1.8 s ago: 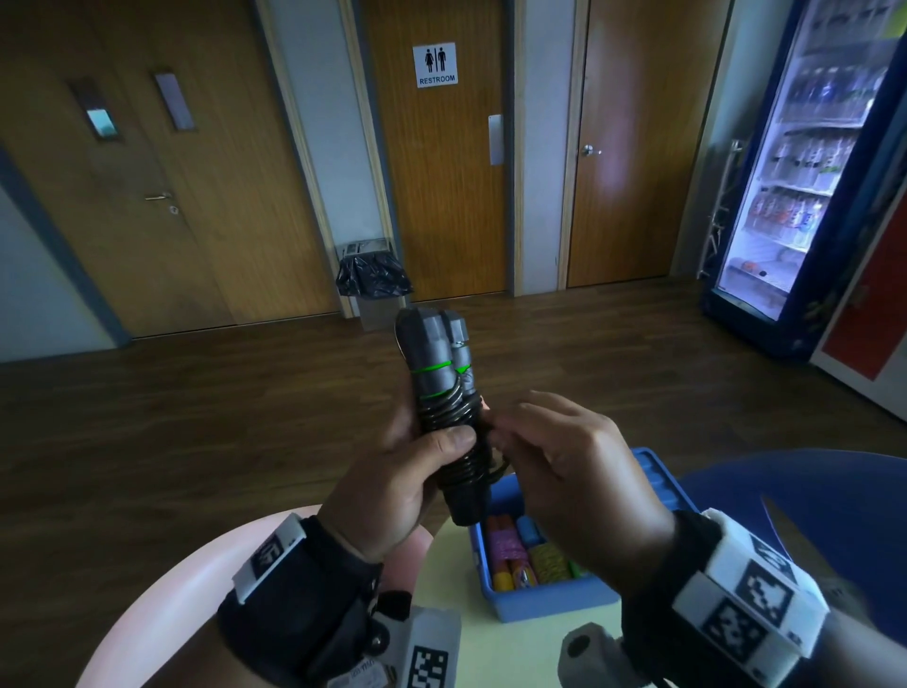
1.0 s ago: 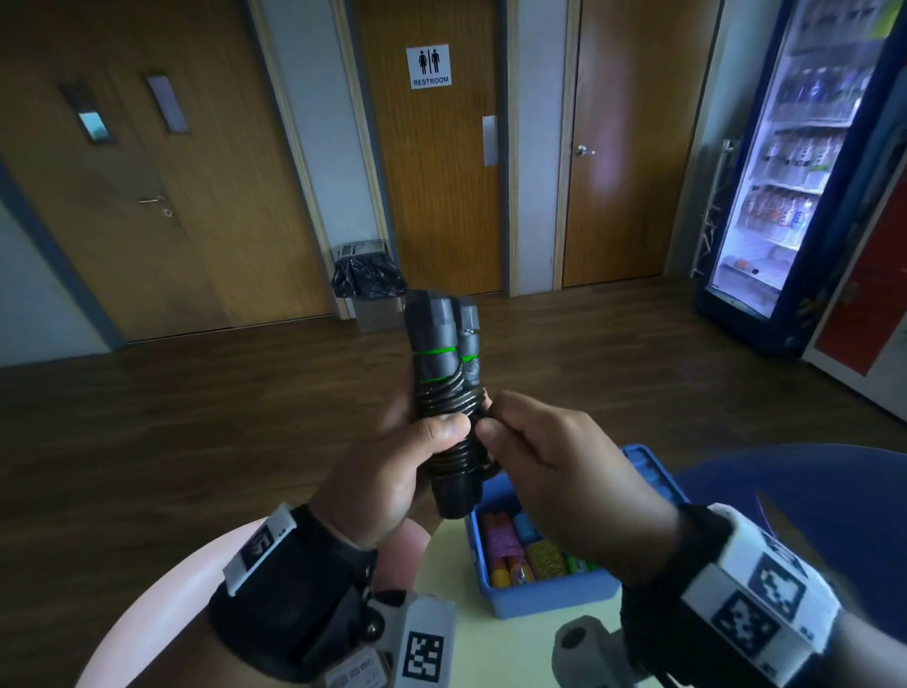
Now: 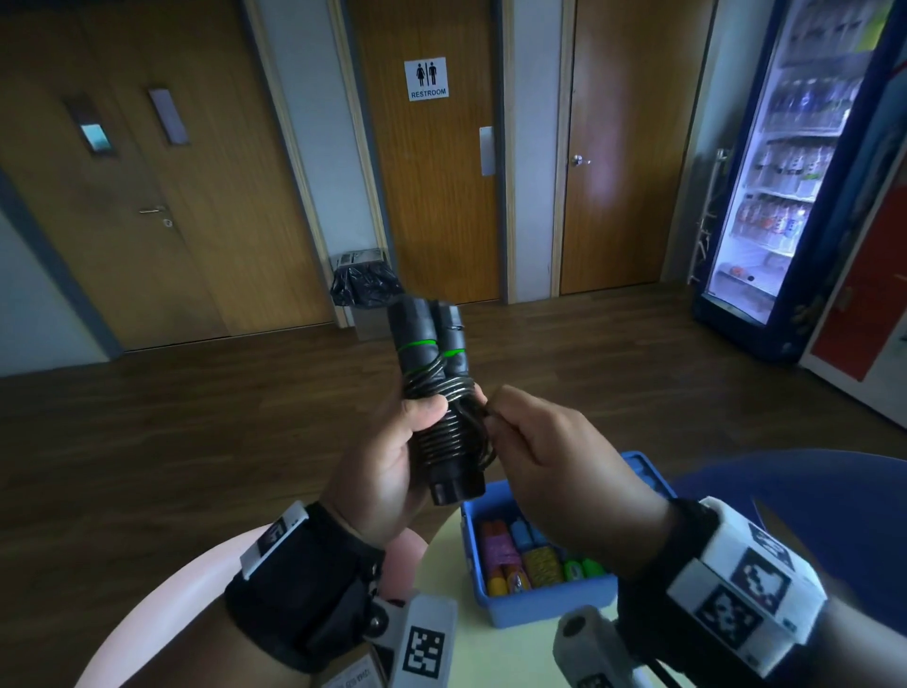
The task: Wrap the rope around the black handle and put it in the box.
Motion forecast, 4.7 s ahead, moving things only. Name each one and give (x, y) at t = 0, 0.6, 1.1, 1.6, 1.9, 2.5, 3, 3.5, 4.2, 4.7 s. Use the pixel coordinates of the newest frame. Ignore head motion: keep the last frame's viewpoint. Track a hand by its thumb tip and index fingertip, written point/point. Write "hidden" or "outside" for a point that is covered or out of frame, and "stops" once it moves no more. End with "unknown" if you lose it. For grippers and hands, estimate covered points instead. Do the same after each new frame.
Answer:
black jump rope with green-ringed handles: (441, 400) (449, 410) (443, 421) (441, 402) (450, 395) (445, 402) (450, 383) (452, 396) (456, 396) (455, 387)
left hand: (442, 404)/(475, 380) (455, 419)/(485, 386) (449, 434)/(483, 403) (442, 395)/(474, 383) (459, 395)/(484, 380) (458, 410)/(468, 365) (474, 407)/(456, 339) (482, 409)/(467, 353) (481, 421)/(477, 359) (473, 407)/(471, 348)
right hand: (486, 418)/(509, 451) (492, 426)/(506, 452) (484, 429)/(494, 453) (487, 429)/(506, 455) (489, 424)/(518, 456) (477, 426)/(512, 459) (487, 417)/(500, 441) (479, 414)/(497, 447) (490, 406)/(512, 434) (486, 391)/(511, 425)

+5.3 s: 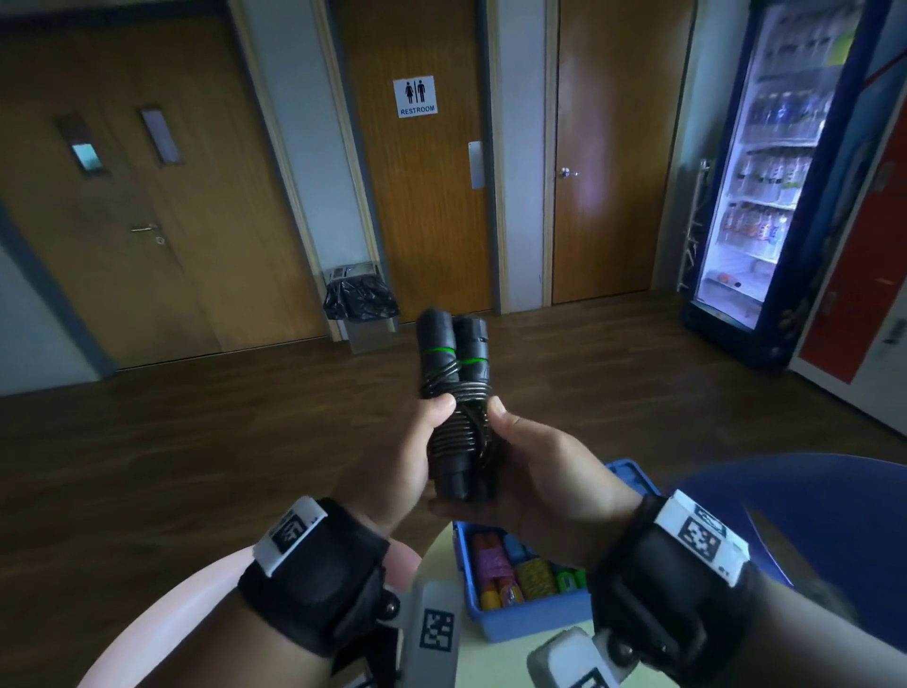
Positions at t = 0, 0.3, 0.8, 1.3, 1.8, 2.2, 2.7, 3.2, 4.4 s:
black jump rope with green-ringed handles: (459, 406) (486, 416) (568, 424) (726, 400) (751, 403) (758, 395) (744, 393) (740, 384) (716, 398)
left hand: (458, 398)/(469, 370) (476, 423)/(484, 350) (565, 433)/(571, 406) (736, 411)/(750, 387) (821, 431)/(759, 384) (812, 416)/(763, 378) (786, 417)/(752, 381) (774, 382)/(727, 366) (722, 398)/(706, 389)
right hand: (483, 399)/(431, 413) (503, 410)/(461, 409) (573, 440)/(542, 418) (719, 414)/(695, 400) (739, 413)/(715, 401) (748, 401)/(727, 388) (739, 398)/(726, 384) (760, 414)/(703, 378) (719, 415)/(723, 395)

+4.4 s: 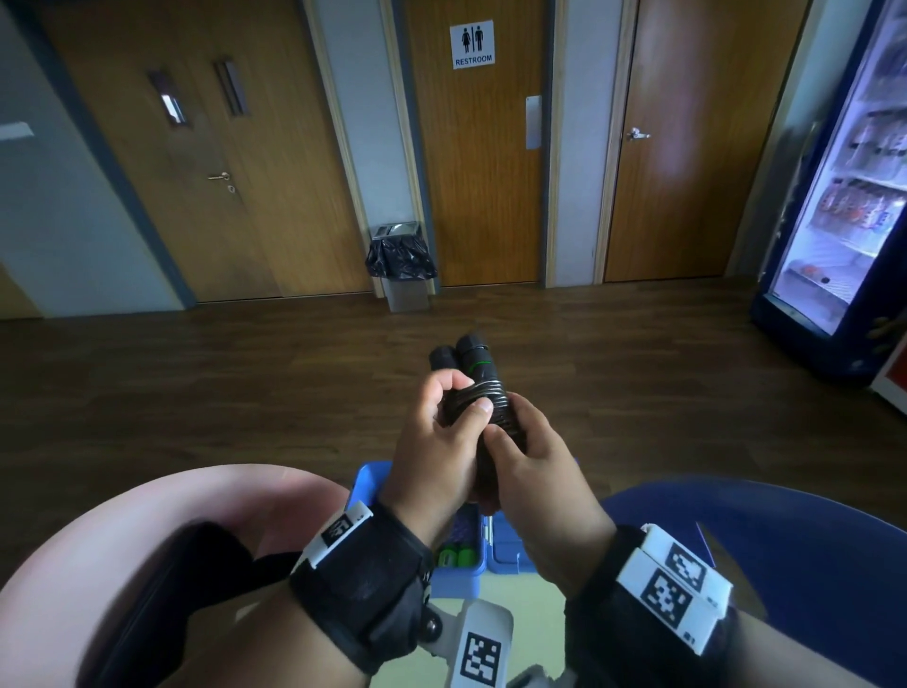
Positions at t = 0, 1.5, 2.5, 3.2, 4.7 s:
black jump rope with green-ringed handles: (479, 401) (473, 398) (475, 380) (471, 367) (470, 367)
left hand: (488, 402)/(479, 390) (460, 399)/(465, 378) (507, 428)/(488, 368) (513, 421)/(484, 365) (492, 397)/(481, 344)
right hand: (483, 420)/(471, 399) (466, 425)/(472, 379) (473, 390)/(465, 375) (471, 385)/(468, 387) (484, 374)/(466, 385)

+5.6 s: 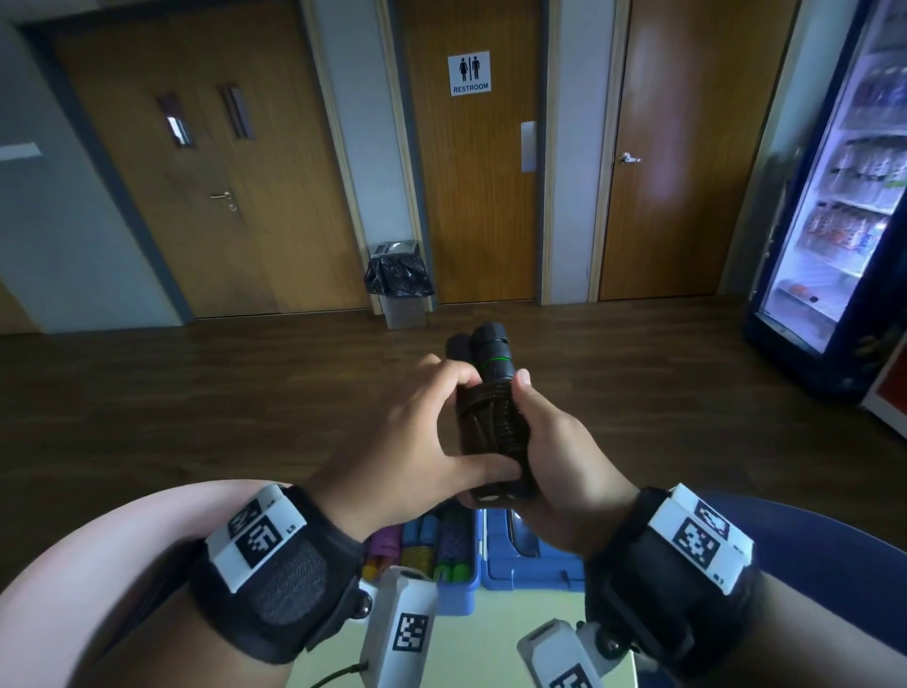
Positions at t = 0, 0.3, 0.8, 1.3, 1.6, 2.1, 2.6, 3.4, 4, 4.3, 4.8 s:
black jump rope with green-ringed handles: (490, 416) (488, 409) (481, 407) (478, 399) (472, 398) (470, 408) (484, 392) (473, 409) (473, 385) (496, 381) (542, 374)
left hand: (515, 471)/(485, 396) (514, 456)/(482, 396) (495, 434)/(471, 401) (494, 414)/(452, 384) (473, 396)/(451, 395) (460, 391)/(455, 397) (513, 424)/(480, 378) (485, 415)/(467, 401) (468, 386)/(464, 373) (475, 408)/(473, 374) (487, 405)/(489, 391)
right hand: (513, 367)/(457, 397) (514, 364)/(464, 382) (504, 367)/(454, 390) (496, 353)/(453, 378) (488, 354)/(446, 381) (483, 360)/(444, 387) (505, 351)/(447, 381) (469, 405)/(427, 419) (489, 396)/(447, 369) (487, 414)/(484, 361) (524, 365)/(512, 367)

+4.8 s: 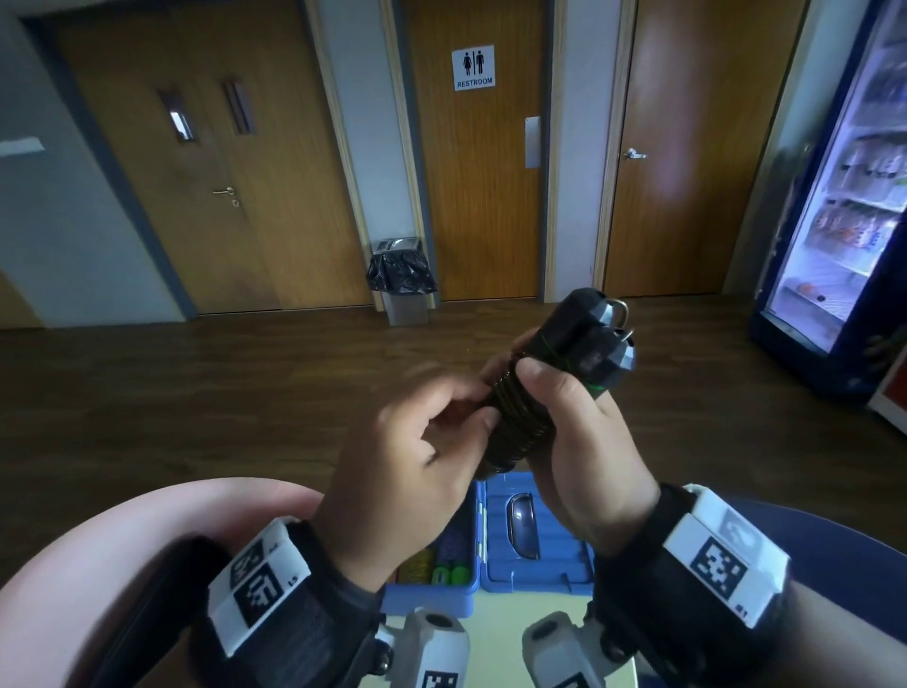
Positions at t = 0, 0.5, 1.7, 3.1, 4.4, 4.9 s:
black jump rope with green-ringed handles: (543, 380) (548, 391) (502, 447) (331, 442) (380, 485) (374, 505)
left hand: (485, 412)/(488, 397) (498, 408)/(498, 398) (480, 472)/(505, 478) (318, 446)/(339, 464) (395, 514)/(385, 496) (362, 523)/(363, 513)
right hand: (523, 371)/(511, 373) (532, 357)/(513, 403) (507, 402)/(465, 434) (327, 419)/(330, 443) (378, 468)/(381, 473) (388, 487)/(396, 495)

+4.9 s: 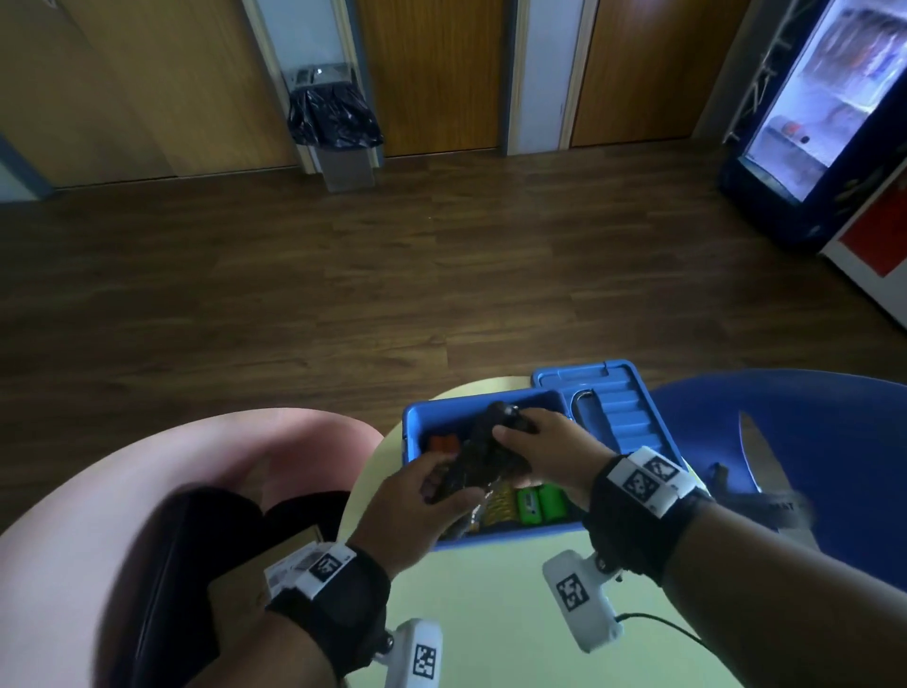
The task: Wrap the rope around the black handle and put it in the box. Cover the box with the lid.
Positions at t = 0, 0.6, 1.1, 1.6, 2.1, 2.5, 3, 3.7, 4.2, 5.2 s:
black jump rope with green-ringed handles: (476, 457) (472, 482) (501, 566) (501, 566) (501, 566) (501, 566) (501, 566) (501, 566) hidden hidden
blue plastic box: (490, 468) (495, 467) (496, 467) (508, 544) (529, 563) (539, 565) (537, 567) (552, 571) (646, 589) (646, 589)
blue lid with handle: (607, 417) (607, 417) (607, 417) (607, 417) (607, 417) (639, 479) (665, 543) (702, 451) (584, 560) (592, 545)
left hand: (480, 490)/(467, 471) (429, 544)/(422, 508) (426, 528)/(409, 496) (436, 639)/(420, 593) (447, 653)/(447, 615) (441, 658)/(446, 617) (438, 656)/(435, 613) (448, 643)/(433, 594) (499, 644)/(499, 601) (549, 652)/(506, 653)
right hand: (491, 432)/(497, 437) (468, 463)/(481, 437) (585, 496)/(589, 460) (619, 587)/(612, 538) (636, 531)/(624, 487) (666, 593)/(647, 553) (747, 609)/(758, 577) (803, 508)/(789, 512) (679, 516)/(674, 528) (656, 510)/(665, 490)

